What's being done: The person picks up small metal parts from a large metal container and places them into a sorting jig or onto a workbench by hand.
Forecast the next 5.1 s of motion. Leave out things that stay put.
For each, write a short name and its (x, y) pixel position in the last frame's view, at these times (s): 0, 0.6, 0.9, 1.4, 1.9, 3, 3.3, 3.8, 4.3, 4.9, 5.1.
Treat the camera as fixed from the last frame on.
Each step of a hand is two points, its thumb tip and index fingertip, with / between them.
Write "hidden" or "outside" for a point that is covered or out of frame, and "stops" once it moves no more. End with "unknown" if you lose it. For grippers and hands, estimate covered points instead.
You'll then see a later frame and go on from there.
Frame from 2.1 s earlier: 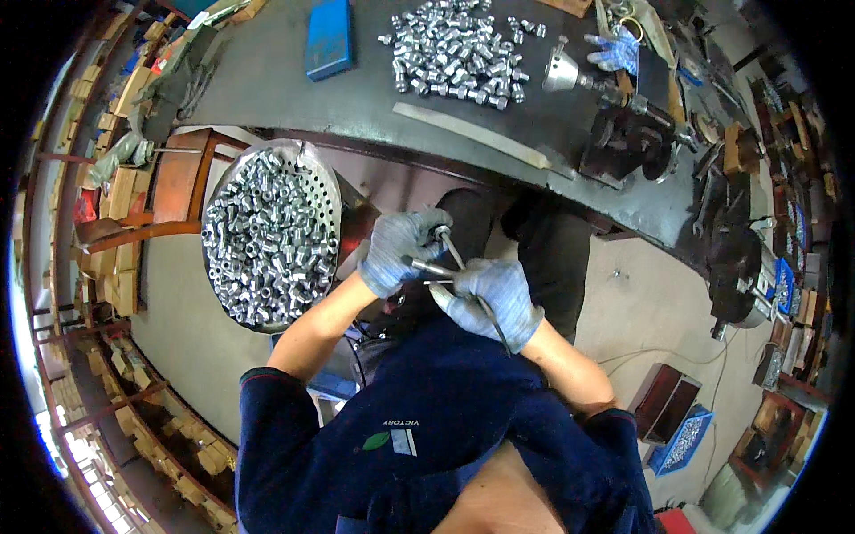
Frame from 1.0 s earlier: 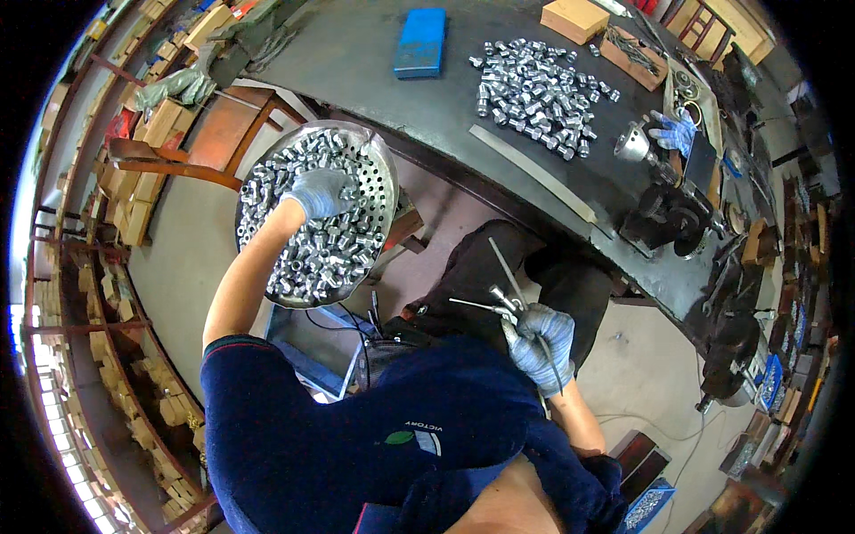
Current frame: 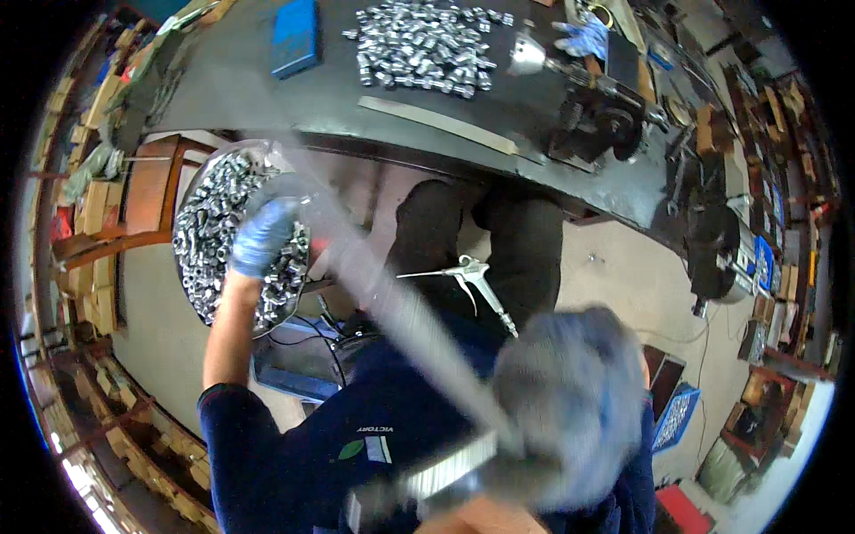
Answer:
thin metal file: (427, 350) (479, 276) (479, 274) (468, 260) (506, 266) (480, 296) (470, 265) (510, 231) (504, 257) (497, 251) (502, 255)
cylindrical steel plug gauge: (434, 478) (441, 261) (447, 259) (446, 251) (452, 253) (439, 294) (430, 257) (479, 213) (475, 247) (472, 238) (481, 243)
small steel elbow fitting: (299, 203) (410, 246) (417, 243) (419, 233) (427, 238) (400, 220) (419, 193) hidden hidden hidden hidden
left hand: (298, 194)/(310, 178) (412, 230)/(422, 241) (425, 248)/(429, 236) (428, 246)/(434, 225) (433, 256)/(445, 230) (403, 225)/(407, 205) (426, 196)/(429, 180) (447, 91)/(444, 79) (447, 230)/(457, 219) (283, 207)/(289, 198) (290, 199)/(288, 196)
right hand: (434, 430)/(467, 388) (438, 295)/(469, 295) (439, 288)/(467, 288) (445, 274)/(462, 278) (466, 272)/(471, 275) (444, 324)/(480, 327) (432, 281)/(467, 291) (476, 244)/(500, 260) (464, 253)/(476, 264) (478, 261)/(495, 275) (482, 266)/(498, 278)

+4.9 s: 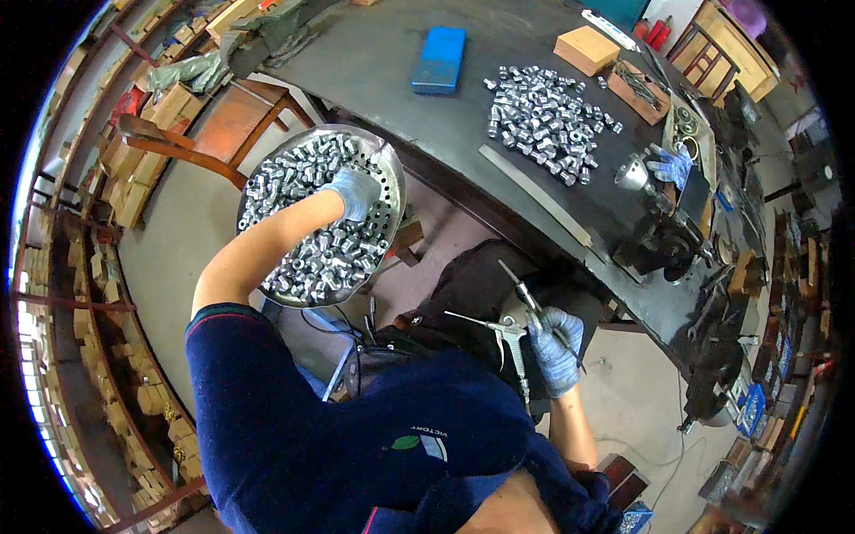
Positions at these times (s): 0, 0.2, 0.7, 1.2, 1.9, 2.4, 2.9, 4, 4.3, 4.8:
thin metal file: (542, 315) (544, 320) (533, 324) (531, 330) (517, 327) (510, 322) (539, 346) (549, 329) stops
cylindrical steel plug gauge: (526, 299) (530, 305) (513, 306) (504, 306) (492, 308) (495, 307) (517, 336) (527, 313) stops
small steel elbow fitting: hidden hidden (387, 202) (472, 285) (474, 292) (482, 288) (465, 257) (524, 90) hidden hidden
left hand: (355, 208)/(361, 203) (364, 204)/(363, 201) (395, 212)/(392, 197) (460, 267)/(480, 284) (474, 300)/(480, 286) (485, 298)/(490, 290) (468, 264)/(475, 250) (534, 106)/(531, 90) (390, 179)/(392, 162) (387, 198)/(388, 187)
right hand: (525, 319)/(534, 335) (525, 324)/(534, 338) (506, 326)/(526, 343) (495, 332)/(518, 346) (484, 331)/(499, 340) (494, 326)/(498, 329) (511, 361)/(532, 373) (521, 332)/(539, 351) stops

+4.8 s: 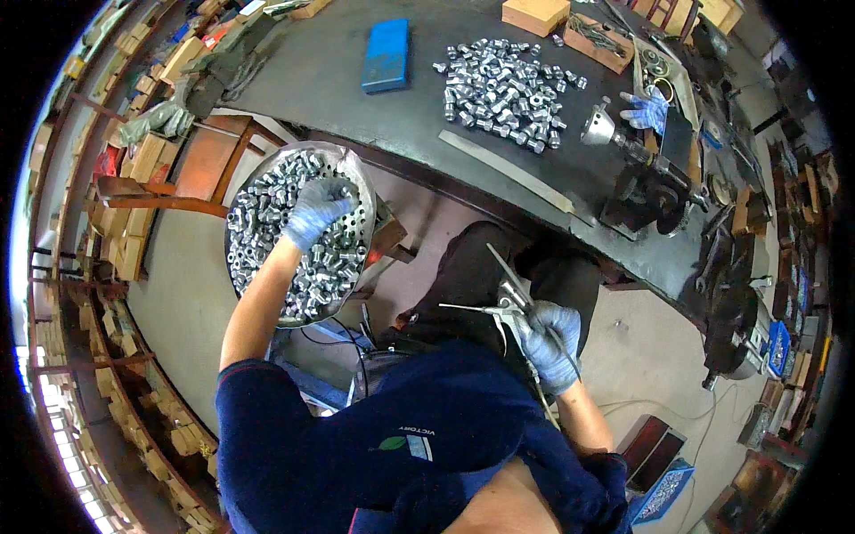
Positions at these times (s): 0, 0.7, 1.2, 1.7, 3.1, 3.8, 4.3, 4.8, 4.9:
thin metal file: (537, 310) (517, 306) (517, 302) (529, 318) (541, 308) (531, 311) (525, 315) (518, 314) (510, 317)
cylindrical steel plug gauge: (514, 295) (483, 287) (486, 283) (495, 303) (518, 295) (507, 296) (495, 299) (484, 296) (475, 298)
small steel elbow fitting: (349, 195) (448, 265) (463, 266) (440, 240) hidden hidden hidden hidden hidden
small steel elbow fitting: hidden hidden hidden hidden hidden hidden (373, 213) (449, 277) (452, 285)
left hand: (359, 204)/(359, 193) (452, 278)/(461, 257) (468, 282)/(470, 260) (449, 248)/(454, 234) (415, 145)/(419, 128) (347, 211)/(343, 207) (374, 209)/(376, 205) (445, 264)/(457, 274) (454, 275)/(460, 278)
right hand: (510, 316)/(530, 331) (477, 315)/(507, 325) (479, 311)/(505, 320) (490, 333)/(521, 341) (511, 314)/(532, 330) (501, 317)/(521, 331) (491, 323)/(516, 332) (479, 325)/(508, 333) (473, 326)/(502, 333)

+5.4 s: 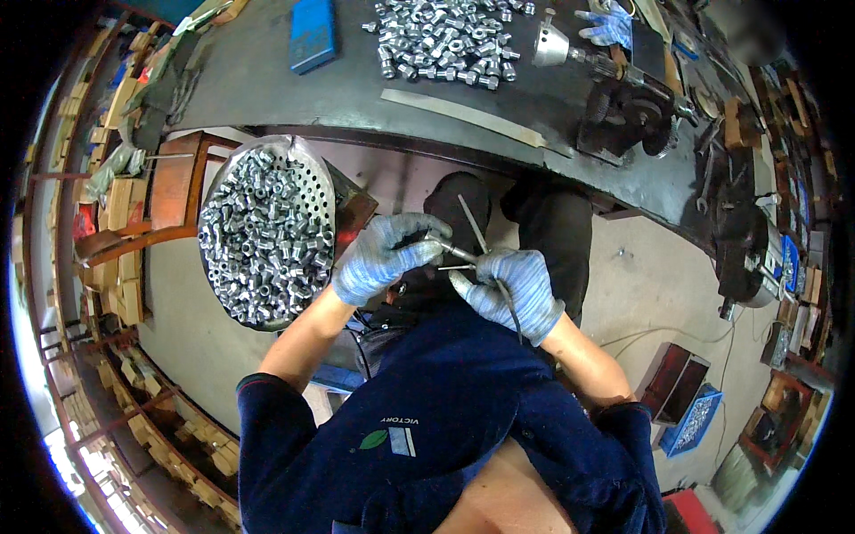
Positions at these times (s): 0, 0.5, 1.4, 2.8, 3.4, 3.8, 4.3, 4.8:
thin metal file: (494, 267) (510, 285) (530, 264) (524, 266) (524, 264) (504, 259) (503, 250) (495, 252)
cylindrical steel plug gauge: (458, 252) (478, 283) (496, 253) (501, 257) (500, 253) (462, 246) (457, 237) (454, 241)
small steel elbow fitting: (432, 239) (402, 215) (431, 80) hidden hidden hidden hidden hidden
small steel elbow fitting: hidden hidden hidden hidden (316, 201) (407, 234) (408, 222) (422, 229)
left hand: (437, 250)/(445, 232) (412, 218)/(416, 201) (440, 89)/(429, 72) (307, 221)/(299, 219) (318, 216)/(321, 194) (391, 250)/(420, 216) (385, 209)/(426, 222) (432, 233)/(437, 225)
right hand: (458, 281)/(487, 286) (481, 314)/(516, 317) (495, 274)/(520, 288) (501, 279)/(524, 293) (498, 278)/(521, 289) (464, 281)/(497, 282) (460, 274)/(497, 274) (454, 273)/(488, 275)

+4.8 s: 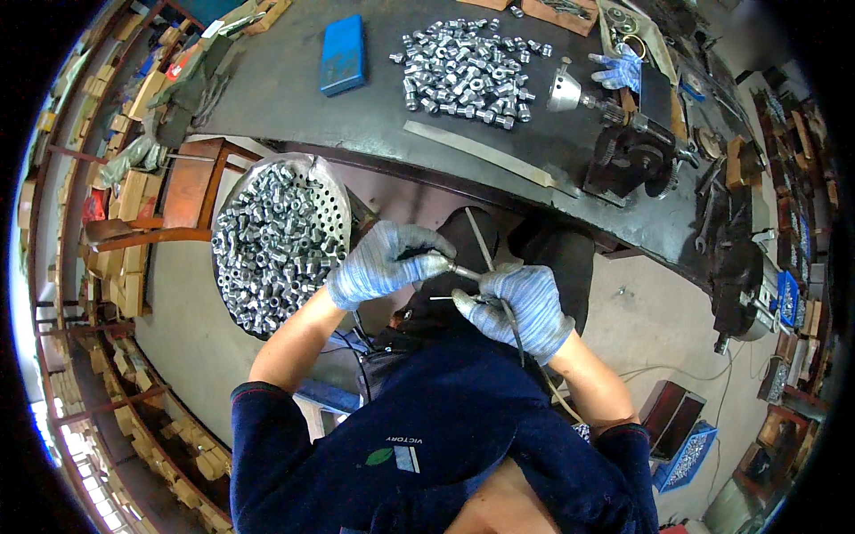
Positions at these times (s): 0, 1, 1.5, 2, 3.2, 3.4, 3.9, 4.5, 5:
thin metal file: (500, 283) (510, 306) (481, 296) (509, 317) (506, 308) (510, 310) (509, 302) (506, 293) (505, 295)
cylindrical steel plug gauge: (462, 271) (472, 303) (437, 285) (472, 309) (481, 303) (484, 303) (478, 295) (469, 281) (466, 277)
small steel elbow fitting: (433, 258) (426, 223) (433, 229) (424, 170) hidden hidden hidden hidden hidden
small steel elbow fitting: hidden hidden hidden hidden hidden hidden (325, 223) (437, 266) (441, 263)
left hand: (443, 262)/(447, 255) (426, 228)/(429, 216) (437, 236)/(439, 222) (438, 179)/(427, 170) (303, 235)/(302, 224) (310, 242)/(305, 236) (327, 222)/(335, 219) (425, 254)/(446, 253) (452, 275)/(462, 256)
right hand: (461, 300)/(492, 304) (473, 339)/(518, 344) (440, 314)/(472, 319) (477, 337)/(508, 348) (483, 328)/(510, 335) (487, 325)/(513, 335) (478, 320)/(510, 327) (467, 310)/(499, 315) (465, 305)/(494, 311)

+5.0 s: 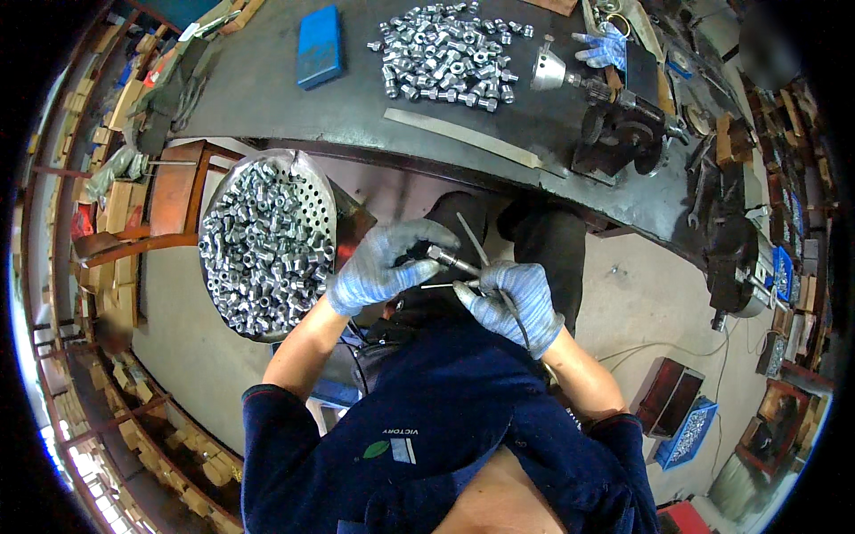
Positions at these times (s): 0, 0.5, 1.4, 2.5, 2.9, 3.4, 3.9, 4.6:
thin metal file: (497, 280) (516, 293) (515, 284) (505, 286) (501, 290) (494, 289) (490, 276) (480, 265)
cylindrical steel plug gauge: (457, 263) (476, 292) (477, 277) (475, 282) (472, 285) (462, 284) (451, 269) (441, 252)
small steel elbow fitting: (430, 251) (408, 234) (410, 171) hidden hidden hidden hidden hidden
small steel elbow fitting: hidden hidden hidden hidden hidden (299, 226) (350, 223) (415, 244)
left hand: (441, 262)/(451, 242) (418, 238)/(418, 222) (417, 175)/(411, 163) (295, 263)/(284, 244) (296, 263)/(290, 246) (289, 235)/(291, 225) (324, 218)/(353, 202) (414, 251)/(422, 230)
right hand: (457, 292)/(487, 297) (482, 323)/(521, 323) (478, 301)/(510, 312) (478, 306)/(507, 310) (477, 306)/(505, 311) (469, 310)/(497, 312) (456, 299)/(487, 298) (441, 281)/(472, 282)

